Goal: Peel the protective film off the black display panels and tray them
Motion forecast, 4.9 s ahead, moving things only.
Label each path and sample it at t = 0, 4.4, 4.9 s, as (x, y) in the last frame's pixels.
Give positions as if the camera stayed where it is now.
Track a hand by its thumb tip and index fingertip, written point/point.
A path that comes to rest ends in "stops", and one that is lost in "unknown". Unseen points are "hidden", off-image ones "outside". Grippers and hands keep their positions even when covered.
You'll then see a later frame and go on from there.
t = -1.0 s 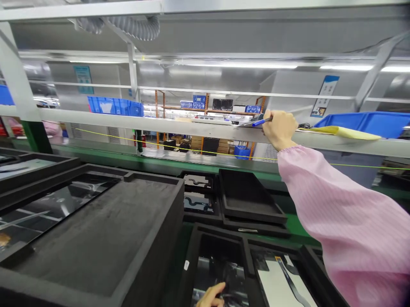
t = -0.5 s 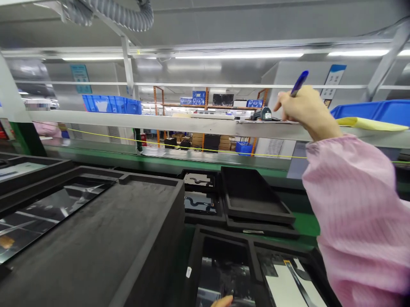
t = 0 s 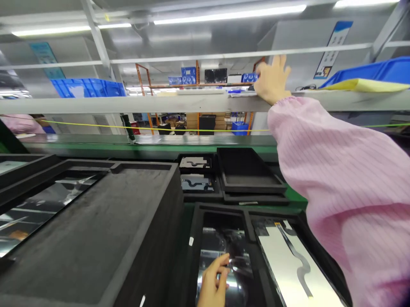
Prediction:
black display panel: (295, 260) outside outside
left hand: (227, 267)/(227, 256) outside/(190, 280) outside/(206, 246)

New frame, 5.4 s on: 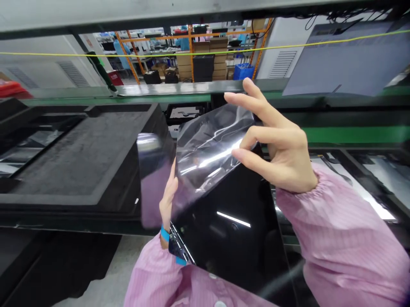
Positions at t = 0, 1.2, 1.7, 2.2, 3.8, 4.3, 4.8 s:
black display panel: (227, 207) (227, 206) (230, 199) (243, 191) (79, 148) (84, 152) (84, 152)
black display panel: hidden hidden hidden hidden (210, 188) (210, 183) (212, 163)
clear protective film: (195, 166) (210, 152) (213, 155) (208, 150) hidden hidden hidden
left hand: (177, 175)/(177, 159) (191, 172)/(194, 163) (188, 172)/(194, 159) (176, 171)/(181, 152) (59, 138)/(65, 123) (125, 134)/(147, 127) unknown
right hand: (237, 147)/(245, 162) (246, 148)/(255, 163) (246, 145)/(253, 157) (252, 140)/(259, 148) (221, 158)/(224, 158) (226, 150)/(226, 146) (277, 186)/(272, 183)

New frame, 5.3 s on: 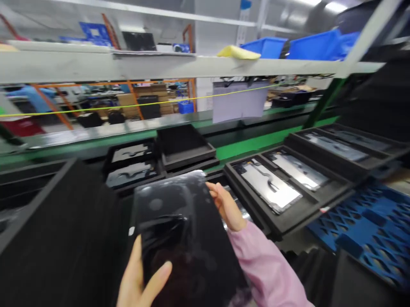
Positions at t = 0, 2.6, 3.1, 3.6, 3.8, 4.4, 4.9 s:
black display panel: (186, 243) (193, 221) (178, 252) (170, 258) (164, 257) (163, 261) (174, 247)
clear protective film: hidden hidden (168, 301) (125, 264) (132, 244) (118, 215) (131, 204)
left hand: (165, 250)/(150, 223) outside/(116, 242) outside/(89, 266) (125, 273)/(100, 234) (122, 259)/(113, 221) unknown

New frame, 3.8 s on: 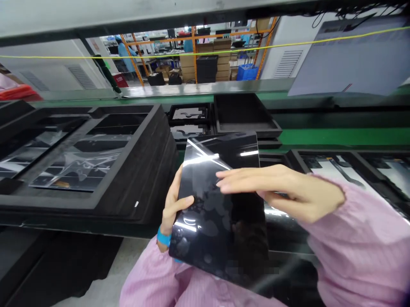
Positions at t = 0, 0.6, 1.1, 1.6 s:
black display panel: (221, 209) (241, 217) (237, 208) (246, 198)
clear protective film: (215, 188) (213, 158) (216, 153) (211, 151)
right hand: (263, 195)/(228, 192) (257, 150)/(275, 167) (257, 142)/(273, 155) (261, 143)/(272, 153)

